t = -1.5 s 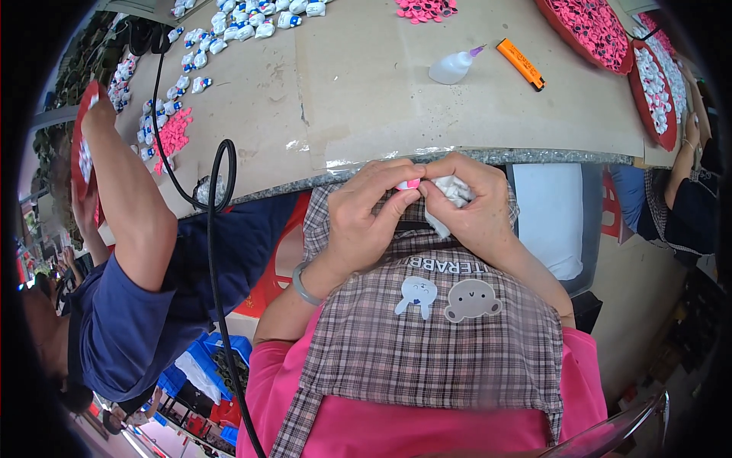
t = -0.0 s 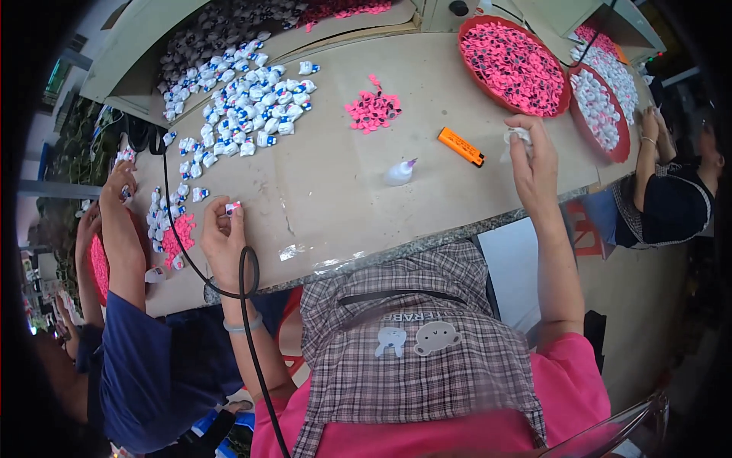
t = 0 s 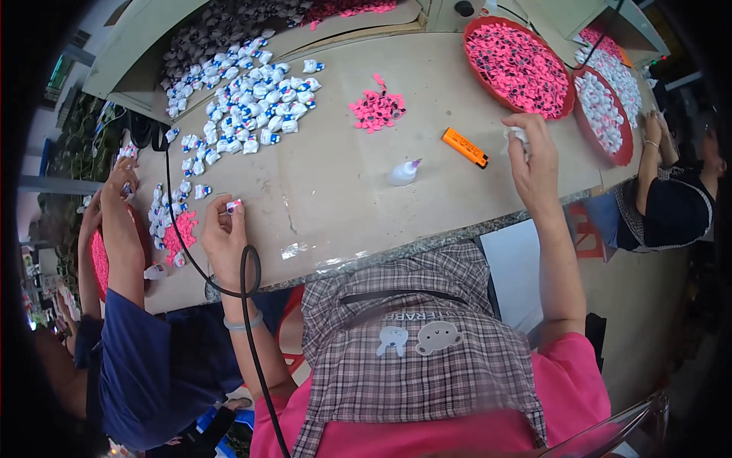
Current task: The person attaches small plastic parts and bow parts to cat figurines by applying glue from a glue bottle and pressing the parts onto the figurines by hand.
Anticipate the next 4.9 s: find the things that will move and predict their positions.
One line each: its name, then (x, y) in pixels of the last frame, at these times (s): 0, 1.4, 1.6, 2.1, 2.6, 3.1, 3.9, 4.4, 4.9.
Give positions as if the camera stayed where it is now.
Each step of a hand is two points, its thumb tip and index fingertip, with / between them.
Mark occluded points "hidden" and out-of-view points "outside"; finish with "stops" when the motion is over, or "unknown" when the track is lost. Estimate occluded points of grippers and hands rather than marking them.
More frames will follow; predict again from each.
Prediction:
white cat figurine with pink sunglasses: (233, 205) (230, 223) stops
white cat figurine: hidden (309, 220) (302, 226) (346, 231) (351, 236) (357, 236) stops
glue bottle with purple nozzle: (404, 173) (416, 187) (406, 192) (409, 201) (413, 210) (406, 222) (399, 227) (394, 227) hidden
crumpled white tissue: (517, 139) (469, 142) stops
left hand: (237, 207)/(230, 200) (307, 225)/(310, 204) (296, 230)/(298, 205) (341, 240)/(343, 209) (341, 238)/(353, 214) (354, 243)/(359, 217) stops
right hand: (517, 136)/(511, 117) (424, 192)/(416, 164) (417, 198)/(409, 169) (421, 201)/(415, 179) (431, 203)/(425, 175) (425, 222)/(428, 178) (414, 230)/(419, 185) (406, 233)/(414, 188) unknown

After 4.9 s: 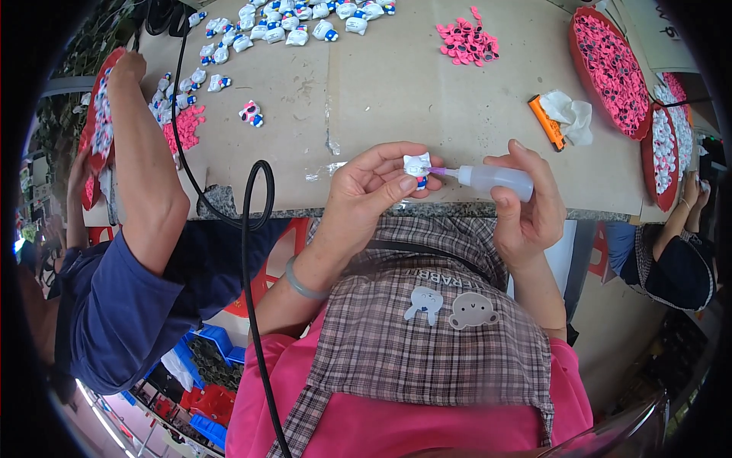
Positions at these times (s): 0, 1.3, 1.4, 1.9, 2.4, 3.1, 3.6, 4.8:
glue bottle with purple nozzle: hidden (498, 181) (498, 181) (499, 179) (498, 175) (495, 172) (517, 156) (485, 61)

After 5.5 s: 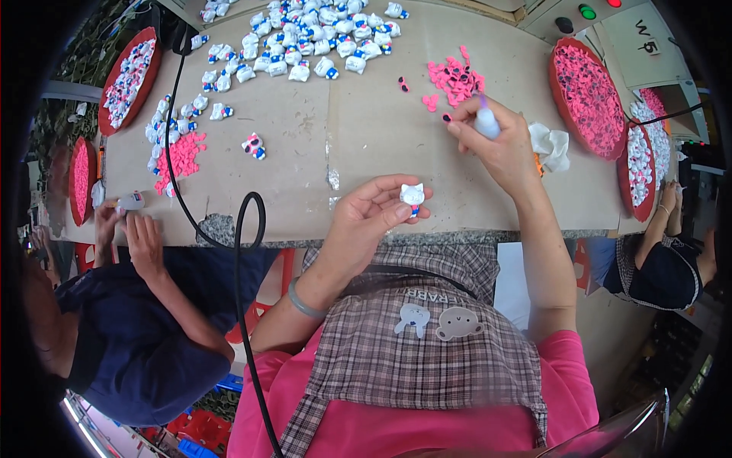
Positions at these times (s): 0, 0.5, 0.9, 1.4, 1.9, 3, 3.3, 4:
white cat figurine: (412, 198) (417, 202) (422, 206) (418, 211) stops
glue bottle with purple nozzle: (486, 121) (484, 201) (474, 203) (465, 212) (458, 217) (460, 218) stops
tiny pink plastic sunglasses: (447, 118) (435, 207) (425, 212) (417, 218) stops
left hand: (407, 206)/(416, 179) (413, 212)/(419, 180) (416, 217)/(422, 186) (419, 223)/(426, 196) (412, 221)/(421, 200) stops
right hand: (452, 129)/(455, 123) (448, 210)/(447, 201) (439, 211)/(440, 204) (430, 215)/(437, 210) (423, 216)/(442, 205) (423, 220)/(425, 198) (419, 227)/(423, 210) (419, 224)/(425, 208)

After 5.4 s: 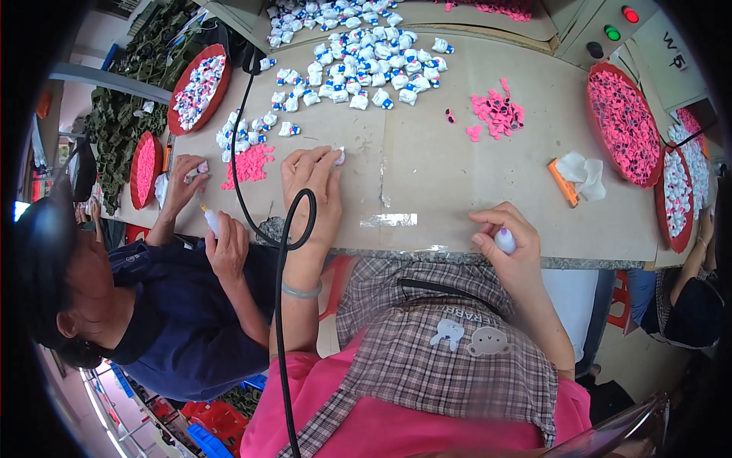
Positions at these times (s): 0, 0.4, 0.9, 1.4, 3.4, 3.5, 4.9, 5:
white cat figurine: (382, 100) (382, 100) (402, 125) (449, 205) (430, 163) stops
glue bottle with purple nozzle: (504, 239) (508, 234) (515, 234) (515, 221) (595, 170) (598, 172) (558, 221) (557, 221)
orange lighter: (563, 183) (563, 183) (563, 183) (563, 183) (576, 174) (576, 173) (525, 233) (524, 233)
left hand: (334, 173)/(338, 154) (360, 103)/(370, 86) (398, 134)/(403, 120) (435, 202)/(452, 186) (553, 193)/(569, 183) (553, 189)/(569, 181) (542, 242)/(522, 246) (543, 240)/(521, 247)
right hand: (475, 238)/(474, 218) (481, 233)/(481, 217) (484, 233)/(485, 216) (512, 220)/(512, 195) (614, 175)/(601, 160) (617, 175)/(604, 159) (580, 219)/(562, 202) (578, 218)/(559, 201)

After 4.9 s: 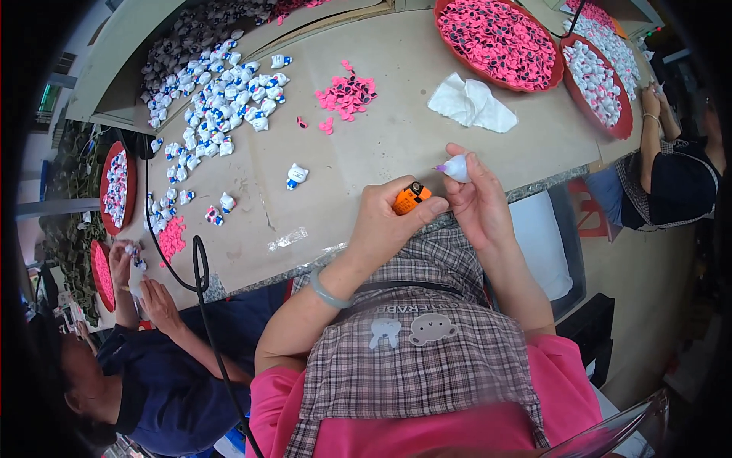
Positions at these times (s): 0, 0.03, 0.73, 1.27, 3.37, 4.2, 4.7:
glue bottle with purple nozzle: (455, 168) (453, 169) (441, 175) (440, 173) hidden (439, 173) (506, 157)
orange lighter: (411, 198) (409, 198) (401, 196) (398, 195) (397, 195) (397, 194) (433, 143)
left hand: (436, 198)/(418, 212) (436, 196)/(417, 213) (429, 195)/(427, 199) (427, 193)/(412, 209) (426, 193)/(425, 198) (427, 192)/(420, 204) (434, 164)/(434, 132)
right hand: (477, 154)/(452, 147) (474, 155)/(448, 148) (462, 158)/(435, 152) (460, 158)/(435, 150) unknown

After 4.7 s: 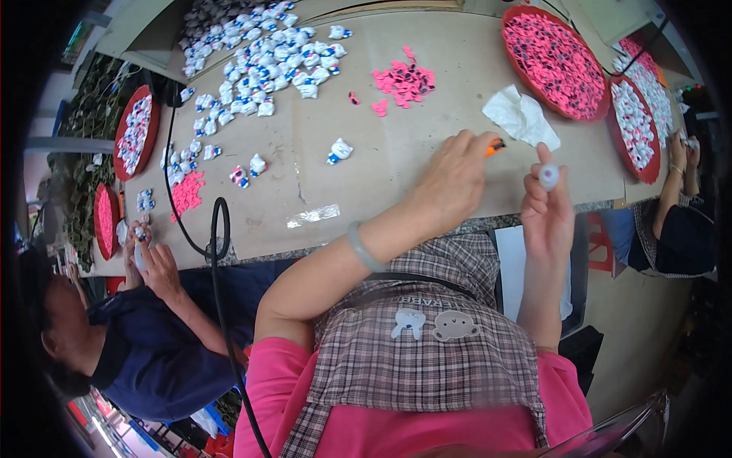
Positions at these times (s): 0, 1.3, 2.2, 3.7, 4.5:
white cat figurine: (340, 151) (370, 196) (378, 201) (382, 199) (386, 202)
glue bottle with purple nozzle: (549, 176) (454, 182) (459, 192) stops
left hand: (483, 168)/(489, 137) (359, 195)/(381, 172) (376, 209)/(384, 181) (380, 206)/(387, 179) (383, 207)/(393, 182)
right hand: (565, 169)/(537, 146) (472, 165)/(453, 149) (461, 194)/(468, 156) (448, 197)/(459, 160) (450, 201)/(466, 163)

